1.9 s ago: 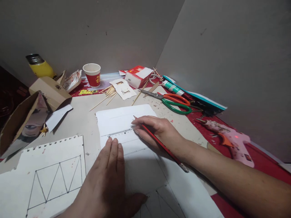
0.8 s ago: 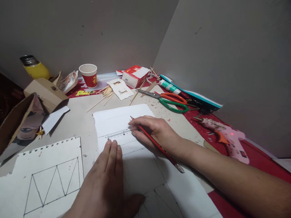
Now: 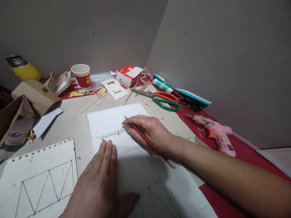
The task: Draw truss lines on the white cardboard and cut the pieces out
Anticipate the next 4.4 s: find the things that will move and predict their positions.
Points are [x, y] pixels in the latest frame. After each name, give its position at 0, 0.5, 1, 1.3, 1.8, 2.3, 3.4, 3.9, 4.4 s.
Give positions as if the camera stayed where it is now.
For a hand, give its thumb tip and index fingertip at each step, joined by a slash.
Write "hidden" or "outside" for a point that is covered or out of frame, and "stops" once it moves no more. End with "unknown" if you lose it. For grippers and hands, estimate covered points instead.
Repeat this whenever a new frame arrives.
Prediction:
red pencil: [148, 141] [164, 115] [141, 108] [133, 111] [134, 113] [133, 113] stops
clear plastic ruler: [120, 134] [121, 133] [116, 135] [114, 136] stops
right hand: [128, 128]/[122, 126] [129, 117]/[124, 119] [117, 126]/[119, 124] [116, 129]/[117, 129] [115, 130]/[117, 130] [115, 131]/[117, 131] stops

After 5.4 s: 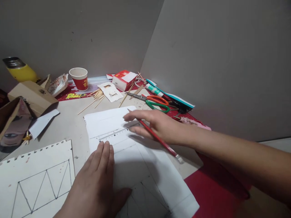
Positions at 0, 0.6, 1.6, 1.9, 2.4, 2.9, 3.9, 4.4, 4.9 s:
red pencil: [154, 134] [169, 150] [225, 182] [219, 196] [180, 116] [161, 120] stops
clear plastic ruler: [123, 133] [132, 144] [153, 143] [143, 142] [122, 133] [108, 127] [114, 125] stops
left hand: [120, 183]/[114, 149] [120, 184]/[120, 155] [129, 195]/[128, 156] [145, 144]/[140, 148] unknown
right hand: [130, 128]/[124, 121] [155, 144]/[144, 135] [186, 153]/[169, 144] [172, 171]/[160, 152] [157, 100]/[148, 98] [140, 108]/[136, 107] [139, 109]/[134, 108] stops

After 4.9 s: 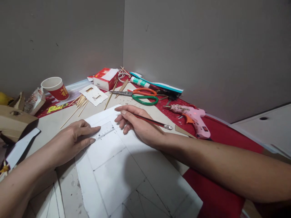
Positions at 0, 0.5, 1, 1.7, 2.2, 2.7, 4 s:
red pencil: [145, 119] [146, 121] [145, 119] [134, 132] stops
right hand: [120, 112]/[115, 111] [120, 114]/[114, 111] [117, 121]/[111, 124] [110, 137]/[113, 140] stops

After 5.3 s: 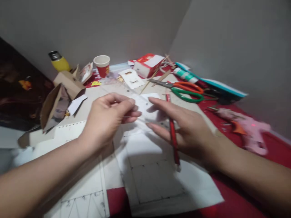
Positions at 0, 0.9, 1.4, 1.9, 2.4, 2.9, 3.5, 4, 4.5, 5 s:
red pencil: [173, 133] [173, 129] [173, 127] [183, 125] [184, 126] [183, 125] [182, 118] [182, 113] [175, 109] [173, 113]
clear plastic ruler: [145, 109] [142, 95] [141, 89] [146, 80] [145, 84] [144, 85] [146, 75] [159, 79] [154, 81] [149, 81]
perforated paper sheet with dark truss drawing: [82, 179] [82, 179] [82, 179] [77, 181] [75, 181] [76, 179] [56, 139] [111, 145] [122, 159] [117, 154]

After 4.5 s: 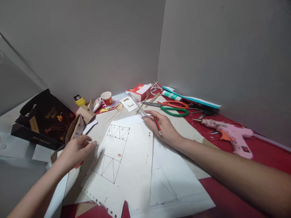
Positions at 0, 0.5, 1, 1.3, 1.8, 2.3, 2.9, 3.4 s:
red pencil: [158, 125] [157, 128] [156, 130] [156, 130] [154, 132] [144, 146] stops
clear plastic ruler: [140, 107] [137, 108] [134, 109] [134, 110] [129, 119] [121, 134] stops
perforated paper sheet with dark truss drawing: [124, 167] [123, 167] [122, 165] [118, 164] [114, 162] [115, 163] [118, 159] [118, 158]
left hand: [97, 142]/[91, 144] [110, 130]/[110, 128] [109, 132]/[109, 130] [106, 133]/[106, 132] [100, 129]/[101, 129] [106, 133]/[106, 128] [106, 129]/[108, 126] [109, 129]/[108, 128]
right hand: [143, 118]/[142, 114] [142, 120]/[141, 114] [142, 123]/[140, 115] [142, 125]/[141, 115] [143, 128]/[139, 118] [134, 142]/[129, 132] stops

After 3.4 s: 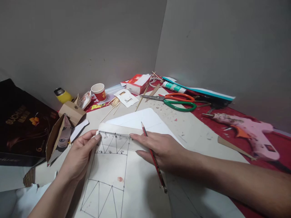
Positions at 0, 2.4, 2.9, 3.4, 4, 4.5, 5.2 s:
red pencil: [153, 157] [179, 144] [169, 143] [180, 146] [172, 141] stops
clear plastic ruler: [121, 140] [142, 138] [134, 134] [143, 141] [138, 140] [137, 138] [137, 137]
perforated paper sheet with dark truss drawing: [122, 180] [91, 177] [92, 183] [86, 171] stops
left hand: [104, 136]/[102, 133] [71, 136]/[68, 133] [73, 141]/[71, 140] [102, 162]/[106, 142] [138, 170]/[131, 147] [138, 170]/[132, 147] [140, 169]/[132, 147]
right hand: [139, 150]/[130, 136] [159, 139]/[150, 132] [153, 137]/[145, 128] [162, 142]/[153, 135] [158, 140]/[150, 135] [156, 136]/[150, 133] [156, 135]/[152, 134]

